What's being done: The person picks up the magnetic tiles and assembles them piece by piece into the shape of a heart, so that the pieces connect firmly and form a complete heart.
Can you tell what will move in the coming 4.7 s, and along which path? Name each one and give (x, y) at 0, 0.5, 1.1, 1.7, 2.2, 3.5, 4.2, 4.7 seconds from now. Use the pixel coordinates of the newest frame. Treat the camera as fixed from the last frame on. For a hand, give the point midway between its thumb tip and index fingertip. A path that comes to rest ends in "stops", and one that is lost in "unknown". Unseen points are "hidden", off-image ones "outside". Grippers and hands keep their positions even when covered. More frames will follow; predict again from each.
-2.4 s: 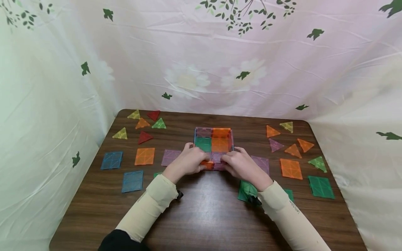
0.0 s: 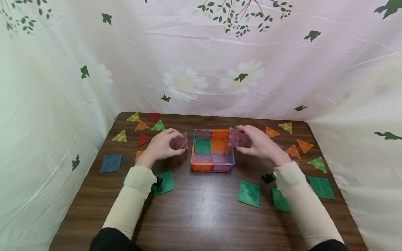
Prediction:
purple square tile: (180, 142) (183, 141) (200, 137) (204, 137) stops
purple square tile: (238, 138) (221, 138) stops
orange square tile: (139, 157) (139, 157) (139, 157) (139, 157) (139, 157) (149, 160) (169, 150) (204, 154)
orange square tile: (292, 170) (292, 170) (292, 170) (292, 170) (292, 170) (288, 168) (251, 153) (225, 153)
left hand: (186, 145) (190, 144) (206, 140) (211, 140) (204, 138) (155, 161) (178, 151) (211, 154)
right hand: (241, 139) (223, 137) (224, 137) (224, 137) (229, 138) (291, 171) (253, 158) (227, 157)

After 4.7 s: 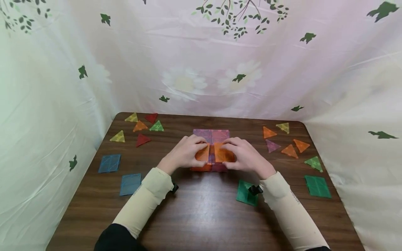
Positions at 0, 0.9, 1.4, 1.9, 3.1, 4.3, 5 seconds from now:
magnetic tile box: (211, 151) (211, 151) (209, 149) (194, 133) (187, 128) stops
purple square tile: (202, 135) (202, 135) (200, 136) (185, 121) (180, 115) stops
purple square tile: (220, 136) (220, 136) (218, 136) (202, 121) (197, 115) stops
orange square tile: (202, 153) (204, 155) (200, 152) (185, 135) (178, 129) stops
orange square tile: (223, 153) (221, 155) (219, 153) (202, 135) (196, 129) stops
purple triangle tile: (272, 146) (272, 146) (272, 146) (272, 146) (272, 146) (270, 145) (266, 154)
left hand: (210, 154) (214, 159) (205, 158) (186, 141) (167, 169) (148, 153) (146, 146)
right hand: (225, 157) (224, 160) (224, 157) (211, 141) (253, 176) (272, 148) (268, 156)

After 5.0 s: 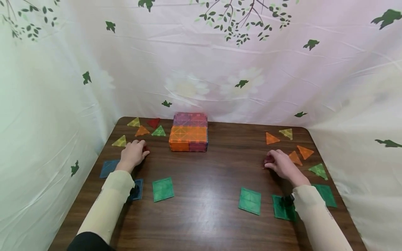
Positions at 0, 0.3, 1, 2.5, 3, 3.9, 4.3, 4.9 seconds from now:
red triangle tile: (144, 147) (145, 149) (159, 157) (212, 166) (218, 166) (219, 167) (219, 166) (215, 167)
purple triangle tile: (268, 160) (259, 162) (241, 163) (221, 167) (227, 168) (229, 168) (228, 167) (224, 168)
light green triangle tile: (159, 132) (159, 132) (159, 132) (159, 132) (159, 132) (155, 143) (153, 147) (183, 165)
left hand: (148, 150) (149, 153) (163, 158) (212, 162) (173, 145) (159, 147) (159, 147) (188, 165)
right hand: (270, 163) (264, 164) (247, 164) (220, 171) (229, 172) (231, 172) (231, 172) (227, 172)

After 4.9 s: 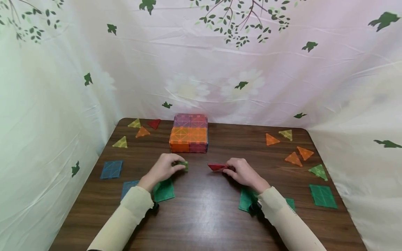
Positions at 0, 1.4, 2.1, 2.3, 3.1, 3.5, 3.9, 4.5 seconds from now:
red triangle tile: (215, 167) (223, 162) (232, 135) stops
purple triangle tile: (224, 169) (231, 166) (233, 141) stops
light green triangle tile: (183, 166) (214, 161) (230, 131) stops
orange triangle tile: (293, 159) (293, 159) (293, 159) (293, 159) (293, 159) (293, 159) (288, 159) (284, 161)
left hand: (188, 166) (203, 165) (201, 170) (201, 170) (194, 169) (182, 167) (172, 167) (158, 158)
right hand: (227, 172) (237, 170) (237, 149) (234, 146) (233, 147) (261, 152) (290, 159) (290, 163)

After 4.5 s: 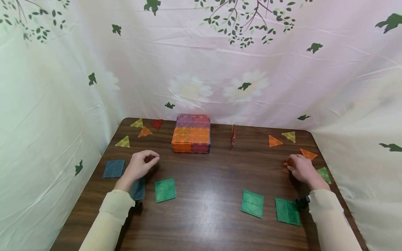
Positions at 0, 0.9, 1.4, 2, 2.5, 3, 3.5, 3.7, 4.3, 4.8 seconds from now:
orange triangle tile: (287, 163) (261, 166) (258, 167) (254, 167) (248, 167) (234, 170) (228, 172) (227, 173) (224, 171) (224, 171)
orange triangle tile: (144, 132) (144, 132) (147, 131) (147, 144) (163, 150) (204, 167) (218, 172) (218, 173) (216, 172) (215, 172)
left hand: (160, 159) (154, 142) (154, 138) (149, 143) (168, 152) (209, 171) (223, 175) (223, 176) (219, 174) (216, 176)
right hand: (293, 165) (268, 165) (264, 168) (260, 169) (254, 169) (241, 174) (233, 177) (232, 178) (228, 172) (270, 142)

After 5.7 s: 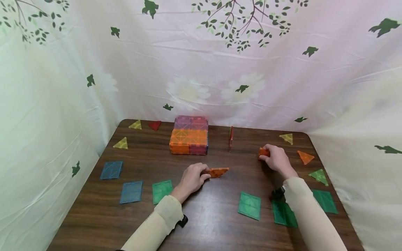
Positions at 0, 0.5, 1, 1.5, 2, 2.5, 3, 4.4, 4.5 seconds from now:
orange triangle tile: (220, 172) (220, 171) (220, 172) (223, 174) (232, 170) (248, 154) (244, 139) stops
orange triangle tile: (212, 173) (212, 173) (212, 173) (214, 174) (225, 168) (247, 146) (244, 132) stops
orange triangle tile: (264, 152) (239, 169) (230, 172) (232, 174) (241, 174) (250, 164) (244, 148) stops
right hand: (265, 155) (242, 172) (231, 176) (231, 178) (245, 178) (257, 161) (252, 143) stops

